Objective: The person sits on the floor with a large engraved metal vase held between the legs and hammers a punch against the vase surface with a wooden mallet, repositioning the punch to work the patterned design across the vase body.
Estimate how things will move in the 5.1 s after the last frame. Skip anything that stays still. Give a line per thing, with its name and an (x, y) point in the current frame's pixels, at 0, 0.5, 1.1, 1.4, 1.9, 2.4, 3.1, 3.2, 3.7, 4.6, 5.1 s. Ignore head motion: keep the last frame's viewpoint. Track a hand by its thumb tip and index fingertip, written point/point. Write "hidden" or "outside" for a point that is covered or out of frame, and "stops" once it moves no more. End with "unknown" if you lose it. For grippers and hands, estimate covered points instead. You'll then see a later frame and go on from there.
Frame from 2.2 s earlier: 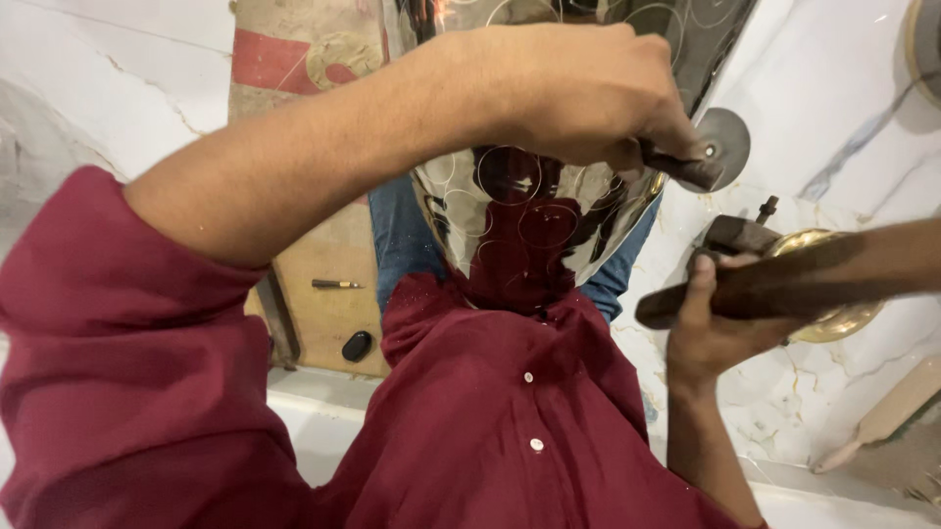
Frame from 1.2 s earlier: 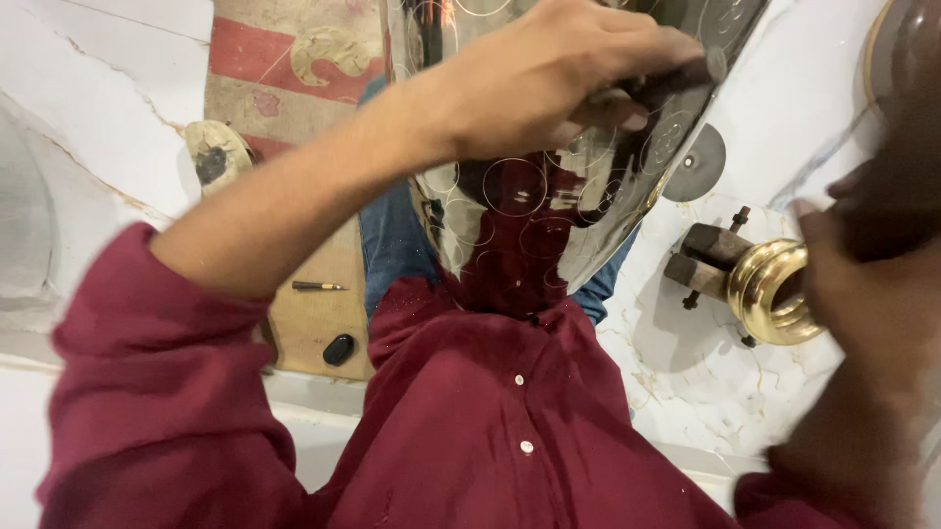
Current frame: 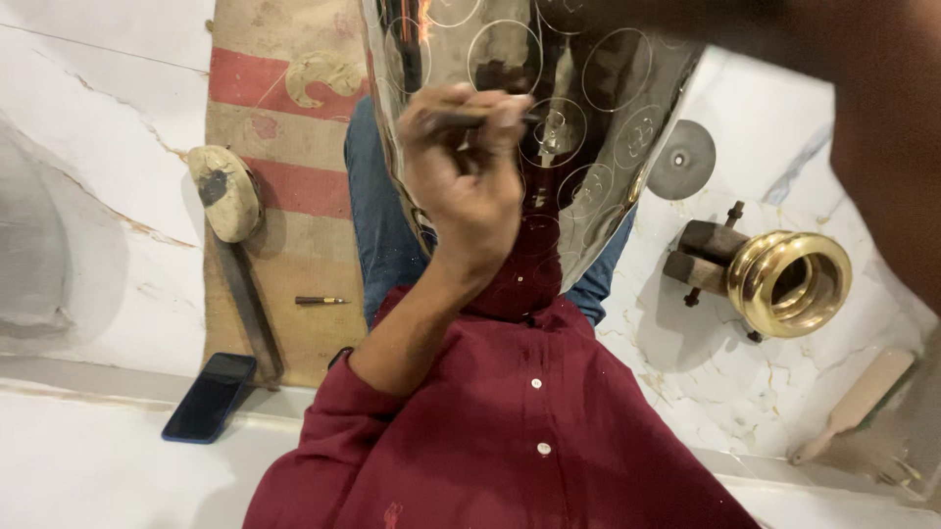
dark metal punch: (473, 118) (477, 133) (547, 63) (615, 75) (648, 143) (662, 103) (685, 38) (682, 31) (502, 90) outside (712, 31)
flat wooden mallet: (706, 22) (551, 66) (708, 16) (762, 72) (715, 212) (707, 256) (875, 178) (812, 100) outside (757, 179) (840, 219)
left hand: (515, 120)/(476, 95) (521, 105)/(480, 85) (576, 92)/(570, 40) (605, 111)/(632, 49) (618, 166)/(675, 135) unknown
right hand: (687, 101)/(708, 38) (699, 124)/(723, 60) (758, 139)/(792, 76) (770, 176)/(815, 117) (690, 246)/(761, 215) (631, 245)/(707, 216) (766, 194)/(890, 124) (792, 187)/(900, 106) outside (672, 235)/(764, 172) (745, 202)/(799, 184)

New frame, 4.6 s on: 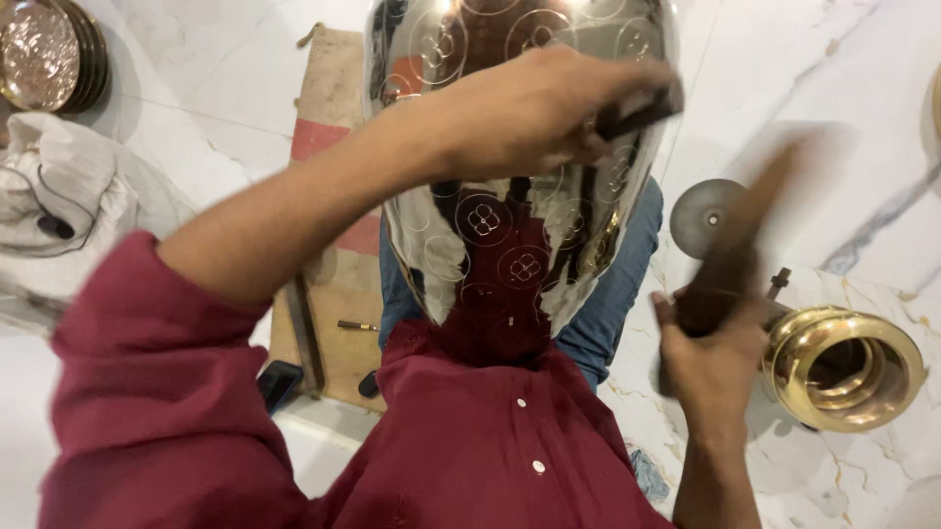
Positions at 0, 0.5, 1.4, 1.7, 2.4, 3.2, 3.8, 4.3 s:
dark metal punch: (635, 113) (635, 147) (508, 111) (472, 154) (463, 169) (555, 110) (594, 94) (608, 140)
flat wooden mallet: (735, 257) (801, 304) (694, 76) (623, 84) (437, 69) (733, 105) (759, 205) (811, 268)
left hand: (594, 144)/(664, 90) (593, 160)/(662, 131) (538, 136)/(524, 86) (504, 147)/(488, 124) (503, 137)/(455, 99) (574, 132)/(586, 72) (598, 137)/(632, 85) (582, 168)/(631, 114)
right hand: (656, 300)/(739, 252) (709, 279)/(767, 267) (727, 149)/(705, 54) (589, 99)/(562, 19) (656, 114)/(607, 12) (759, 194)/(814, 128) (703, 277)/(820, 209) (725, 249)/(802, 233)

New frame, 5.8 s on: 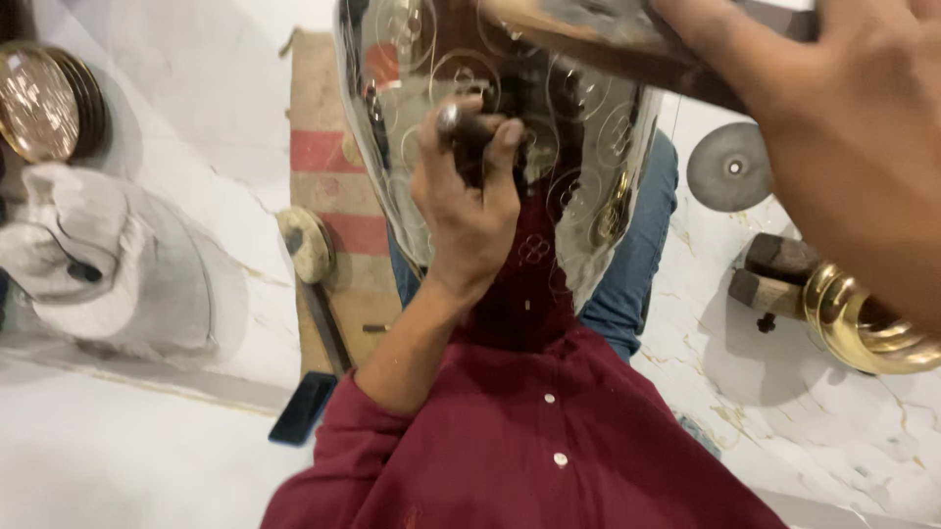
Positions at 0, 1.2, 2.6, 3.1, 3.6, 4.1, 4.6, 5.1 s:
dark metal punch: (476, 128) (614, 139) (615, 105) (521, 77) (458, 176) (458, 125) (469, 171) (511, 90)
flat wooden mallet: (676, 51) (858, 170) (801, 189) (746, 38) (526, 114) (682, 26) (624, 89) (727, 38)
left hand: (513, 127)/(475, 104) (588, 162)/(638, 117) (579, 136)/(646, 81) (544, 110)/(531, 48) (483, 150)/(463, 134) (497, 129)/(449, 108) (490, 128)/(462, 110) (545, 111)/(524, 71)
right hand: (734, 142)/(744, 78) (758, 223)/(809, 205) (722, 227)/(787, 180) (817, 135)/(822, 52) (639, 122)/(491, 72) (767, 79)/outside (694, 65)/outside (791, 68)/(729, 15)

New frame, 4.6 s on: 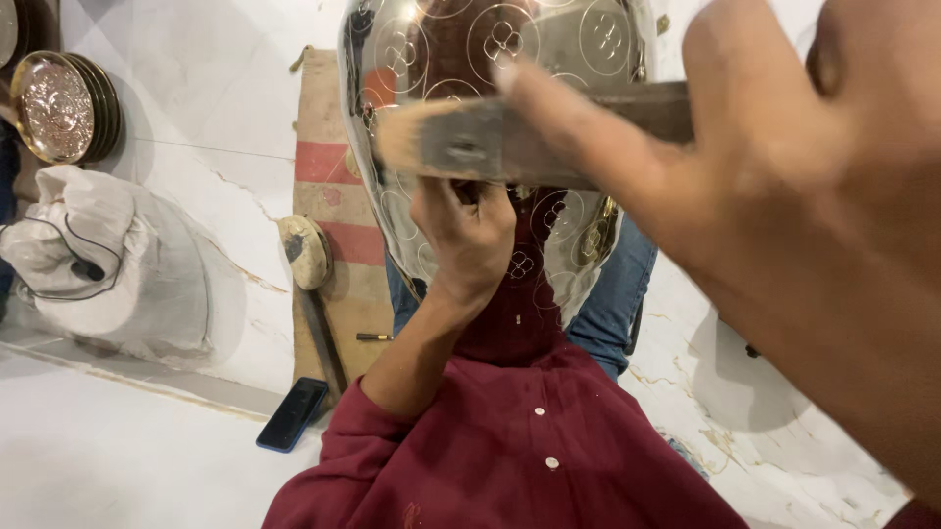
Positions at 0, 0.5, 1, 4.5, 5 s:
dark metal punch: (468, 191) (509, 122) (581, 137) hidden hidden
flat wooden mallet: (603, 132) (700, 98) (811, 205) (535, 351) (535, 351)
left hand: (489, 153)/(465, 136) (540, 142)/(521, 106) (576, 167)/(593, 116) unknown
right hand: (654, 122)/(533, 15) (753, 123)/(700, 74) (747, 222)/(789, 175) (595, 257)/(643, 216) (602, 264)/(653, 231)

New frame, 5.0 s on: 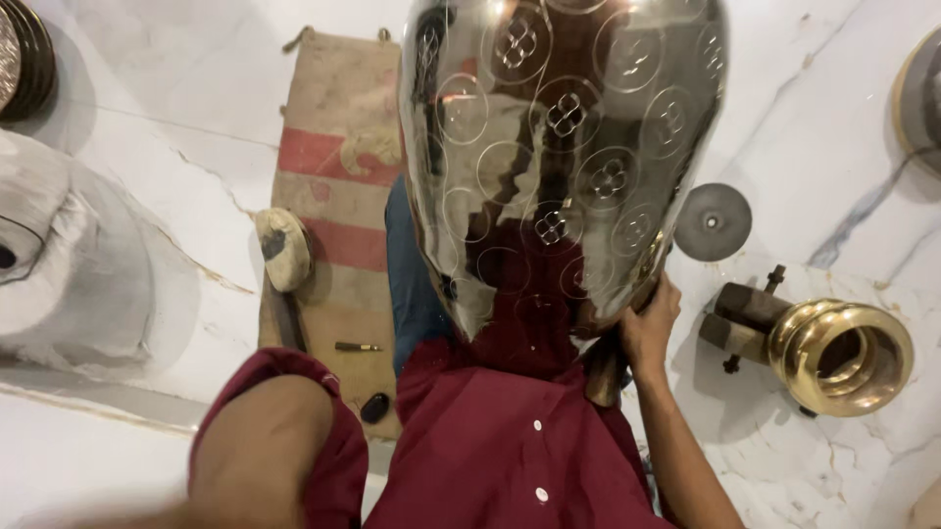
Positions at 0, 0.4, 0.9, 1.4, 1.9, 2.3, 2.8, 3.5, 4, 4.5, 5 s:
large engraved metal vase: (556, 154) (556, 154) (556, 154) (554, 145) (556, 131) (557, 117) (555, 141) stops
dark metal punch: hidden hidden (334, 63) (342, 92) (348, 114) (352, 128) (375, 126) (662, 137) (540, 131) (530, 143) (490, 72)
flat wooden mallet: (607, 367) (607, 367) (607, 367) (607, 367) (642, 343) (660, 330) (675, 318) (765, 267) (807, 120) (726, 92) (713, 275)
right hand: (612, 279)/(662, 249) (637, 273)/(675, 230) (632, 286)/(679, 255) (732, 129)/(712, 105) (695, 139)/(663, 133) (709, 140)/(726, 109) (651, 294)/(685, 288) (734, 307)/(803, 231) (855, 210)/(806, 70) (850, 188)/(751, 55) (670, 270)/(733, 231)

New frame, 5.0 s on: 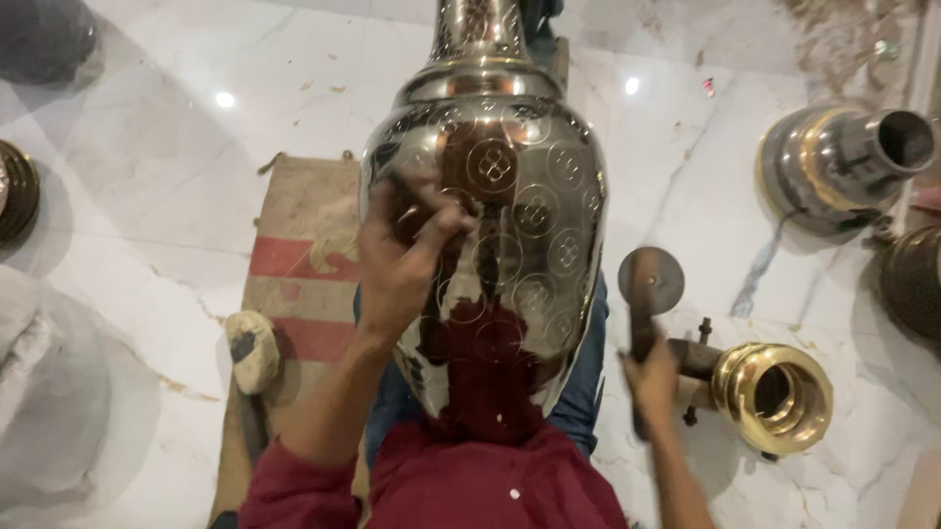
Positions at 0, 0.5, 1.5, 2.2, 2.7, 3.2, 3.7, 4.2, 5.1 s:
dark metal punch: (426, 195) (359, 264) (361, 261) (568, 224) (574, 237) (533, 210) (460, 254) (452, 243) (502, 207)
flat wooden mallet: (643, 335) (635, 390) (630, 386) (723, 319) (725, 299) (673, 218) (567, 205) (622, 174) (632, 153)
left hand: (448, 215)/(431, 183) (379, 266)/(364, 249) (384, 260)/(366, 241) (540, 247)/(593, 210) (547, 261)/(596, 228) (533, 234)/(547, 189) (492, 235)/(472, 229) (482, 240)/(455, 227) (519, 231)/(512, 204)
right hand: (609, 334)/(652, 296) (608, 417)/(641, 379) (614, 408)/(655, 372) (645, 335)/(711, 304) (669, 339)/(702, 311) (719, 277)/(726, 181) (644, 238)/(534, 171) (683, 192)/(583, 141) (707, 237)/(650, 140)

